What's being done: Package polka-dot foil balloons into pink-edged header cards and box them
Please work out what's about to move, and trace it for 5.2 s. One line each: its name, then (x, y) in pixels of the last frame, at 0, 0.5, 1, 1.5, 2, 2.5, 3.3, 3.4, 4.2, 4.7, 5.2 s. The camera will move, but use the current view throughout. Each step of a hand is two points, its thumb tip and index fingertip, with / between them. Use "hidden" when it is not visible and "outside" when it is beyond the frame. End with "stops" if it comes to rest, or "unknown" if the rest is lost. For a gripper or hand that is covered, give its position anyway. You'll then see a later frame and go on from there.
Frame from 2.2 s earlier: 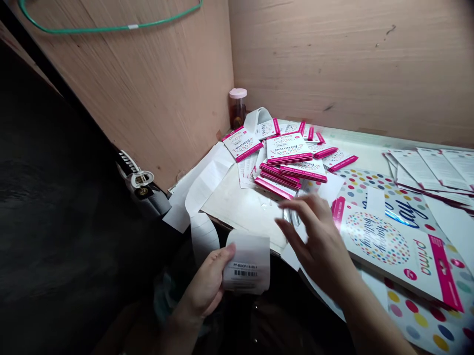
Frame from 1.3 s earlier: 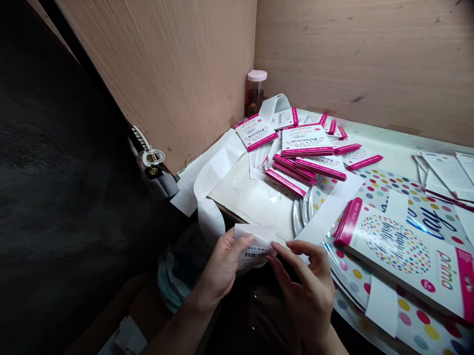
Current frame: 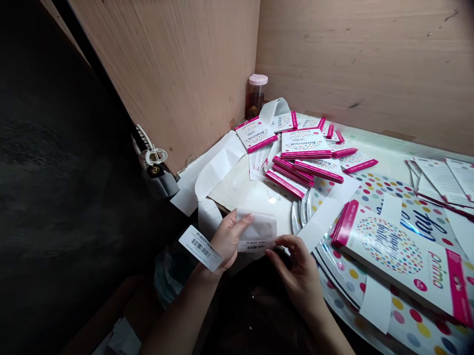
white barcode sticker: (201, 248) (207, 261) (202, 251) (207, 234) (199, 245) (201, 244) (199, 251) (200, 254) (200, 237) (205, 235) (205, 234)
white barcode sticker: (256, 246) (258, 244) (255, 255) (189, 264) (177, 276) (181, 273) (179, 282) (179, 284) (187, 267) (192, 264) (191, 264)
white barcode sticker: hidden hidden hidden hidden (250, 241) (256, 270) (219, 220) (219, 221) (216, 212) (218, 209) (221, 210)
white barcode sticker: hidden hidden hidden hidden hidden (255, 251) (251, 244) (252, 247) (184, 284) (189, 282) (184, 295)
left hand: (259, 216)/(259, 213) (264, 225)/(262, 217) (262, 222)/(262, 218) (260, 204)/(259, 202) (259, 217)/(259, 213) (257, 216)/(257, 212) (260, 225)/(258, 221) (258, 224)/(255, 219) (251, 204)/(247, 203) (253, 203)/(248, 201) (256, 204)/(249, 198)
right hand: (273, 250)/(277, 243) (276, 250)/(277, 240) (278, 277)/(273, 280) (236, 258)/(247, 252) (266, 242)/(265, 232) (279, 268)/(276, 270) (268, 249)/(267, 240) (269, 246)/(266, 240) (240, 261)/(250, 255) (208, 292)/(215, 292) (205, 290)/(219, 296)

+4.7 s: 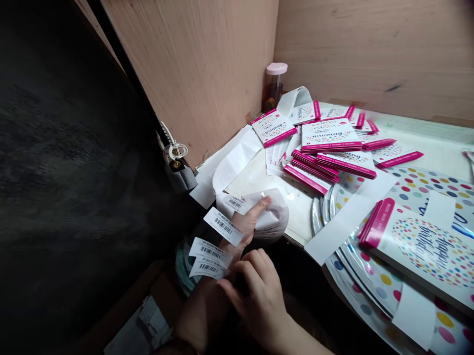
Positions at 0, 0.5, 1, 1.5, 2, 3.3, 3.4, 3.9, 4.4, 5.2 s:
long white label backing strip: (222, 177) (221, 177) (218, 175) (219, 176) (217, 165) stops
white barcode sticker: (223, 226) (224, 225) (216, 229) (215, 231) (223, 208) (366, 264) (364, 262) (366, 262) (365, 251) (375, 248)
white barcode sticker: (211, 252) (211, 252) (203, 256) (200, 258) hidden (330, 249) (326, 244) (335, 245) (341, 238) (336, 236)
white barcode sticker: (236, 202) (239, 203) (237, 205) (234, 206) hidden (397, 241) (396, 241) (401, 242) (402, 233) (473, 256)
white barcode sticker: (209, 268) (205, 280) (202, 281) (198, 283) hidden (307, 238) (305, 234) (311, 231) (322, 229) (314, 232)
stack of pink-edged balloon packets: (430, 254) (430, 254) (430, 254) (430, 254) (430, 254) (430, 254) (430, 254) (438, 265) (439, 260) (434, 264)
white paper band strip: (415, 316) (415, 316) (415, 316) (415, 316) (415, 316) (433, 308) (433, 307) (454, 266) (455, 261) (441, 272)
left hand: (271, 197)/(266, 196) (274, 198)/(267, 192) (274, 203)/(267, 198) (273, 204)/(268, 200) (257, 203)/(250, 198) (418, 282)/(446, 252) (412, 282)/(446, 255) (407, 281)/(464, 252) (430, 282)/outside (413, 254)/(453, 225)
right hand: (226, 280)/(234, 280) (224, 277)/(237, 284) (288, 241)/(287, 227) (290, 237)/(290, 231) (398, 281)/(396, 267) (426, 329)/(433, 307) (441, 341)/(432, 314) (457, 253)/(457, 262) (450, 250)/(447, 257) outside

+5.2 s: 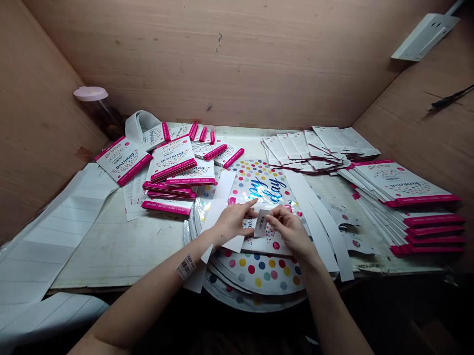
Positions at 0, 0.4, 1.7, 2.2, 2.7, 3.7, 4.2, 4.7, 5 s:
white barcode sticker: (234, 243) (234, 245) (96, 156) hidden hidden (192, 307) (190, 323) (186, 323) (194, 310)
white barcode sticker: (207, 253) (207, 256) (97, 182) hidden hidden (163, 316) (166, 321) (163, 322) (170, 315)
white barcode sticker: (186, 266) (187, 268) (93, 213) hidden hidden (137, 348) (136, 348) (137, 347) hidden
stack of pink-edged balloon packets: (264, 229) (262, 228) (182, 145) (165, 155) stops
stack of pink-edged balloon packets: (287, 149) (287, 149) (287, 149) (292, 145) (284, 135) (282, 269) (289, 263) (285, 274) (290, 269)
left hand: (253, 231)/(258, 200) (253, 232)/(259, 200) (171, 137)/(164, 141) (211, 228)/(213, 208) unknown
right hand: (269, 216)/(271, 221) (263, 215)/(265, 221) (319, 264)/(325, 261) (300, 169)/(301, 162) (292, 149)/(287, 144) (295, 264)/(291, 249) (328, 274)/(307, 259) unknown

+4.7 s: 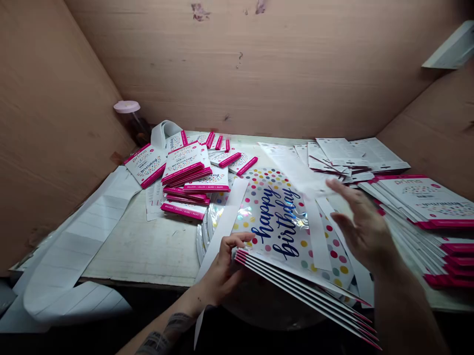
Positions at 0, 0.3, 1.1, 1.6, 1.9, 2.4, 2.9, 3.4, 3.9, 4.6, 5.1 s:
white barcode sticker: (199, 327) (206, 316) (225, 304) (234, 298) (237, 294) (237, 291) (239, 289) (236, 272) (243, 267) (250, 265) (254, 275)
white barcode sticker: (178, 323) (184, 317) (198, 306) (205, 300) (213, 299) (215, 295) (216, 291) (220, 269) (227, 262) (233, 265) (236, 263)
white barcode sticker: (154, 344) hidden hidden (176, 302) (183, 300) (187, 295) (188, 292) (195, 270) (203, 262) (210, 268) (213, 266)
stack of pink-edged balloon packets: (300, 291) (304, 287) (344, 254) (284, 236) (283, 238) (280, 234) (283, 238) (280, 241) (280, 240) (279, 240) (285, 242)
white paper band strip: (318, 232) (318, 232) (288, 257) (279, 284) (279, 280) (280, 273) (280, 285) (282, 245) (281, 246) (281, 247) (280, 237)
left hand: (250, 268)/(243, 252) (252, 266)/(254, 249) (275, 338)/(297, 291) (263, 274)/(277, 247) (264, 262)/(274, 248) (267, 262)/(272, 248) (268, 264)/(277, 243) (272, 271)/(281, 234) (275, 267)/(284, 224) (281, 256)/(286, 225) (279, 251)/(285, 221)

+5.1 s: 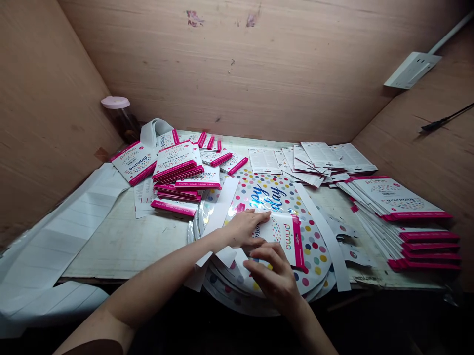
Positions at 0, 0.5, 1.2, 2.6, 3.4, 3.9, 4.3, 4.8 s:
white barcode sticker: (243, 262) (270, 238) (268, 228) hidden hidden hidden hidden hidden
white barcode sticker: (226, 256) (226, 254) (225, 255) hidden hidden (190, 266) (202, 276) (287, 269)
white barcode sticker: (204, 259) (204, 258) (202, 258) hidden hidden (171, 282) (182, 291) (263, 267)
stack of pink-edged balloon packets: (272, 235) (270, 237) (268, 236) (204, 150) hidden hidden hidden hidden
stack of pink-edged balloon packets: hidden hidden hidden (320, 159) (319, 134) (287, 235) (297, 244) (447, 245)
white paper band strip: (267, 230) (266, 226) (267, 240) hidden hidden hidden hidden hidden
right hand: (255, 266)/(243, 265) (276, 229)/(280, 236) (268, 225)/(270, 214) (314, 184)/(316, 178) (329, 151)/(328, 150) (314, 255)/(313, 239) (306, 257)/(306, 242) (447, 265)/outside

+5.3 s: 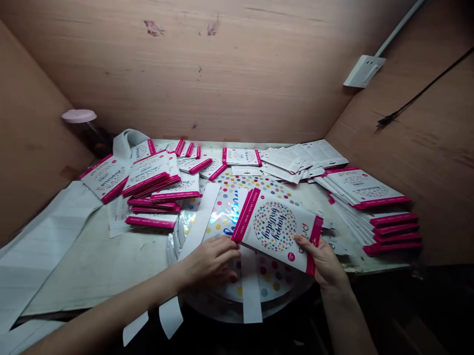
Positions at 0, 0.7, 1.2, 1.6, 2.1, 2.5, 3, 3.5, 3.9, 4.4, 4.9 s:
white barcode sticker: (170, 317) (157, 306) (168, 312) (186, 301) (188, 299) (192, 299) (193, 295) (194, 281) (206, 270) (200, 287) (247, 232)
white barcode sticker: (135, 327) (127, 329) (129, 330) (154, 310) (157, 310) (160, 312) (164, 307) (168, 290) (180, 276) stops
stack of pink-edged balloon packets: (278, 229) (264, 261) (246, 233) (247, 234) (243, 233) (246, 235) (245, 234) (244, 234) (244, 234) (248, 237) (246, 238)
white paper band strip: (250, 274) (247, 283) (247, 283) (250, 276) (247, 273) (250, 283) (246, 240) (245, 239) (243, 240) (243, 234) (245, 249)
left hand: (234, 275)/(241, 256) (231, 262)/(229, 248) (233, 253)/(233, 220) (237, 264)/(239, 239) (239, 261)/(241, 236) (241, 262)/(243, 232) (241, 263)/(241, 238) (241, 265)/(245, 222) (247, 244)/(247, 214) (245, 242)/(247, 212) (242, 243)/(245, 211)
right hand: (298, 234)/(295, 226) (281, 261)/(278, 255) (256, 228)/(263, 216) (247, 199)/(248, 192) (250, 234)/(243, 233) (249, 309)/(246, 283) (246, 228)/(248, 232) (247, 228)/(250, 231) (249, 226)/(250, 226) (215, 288)/(203, 299) (250, 219)/(253, 224)

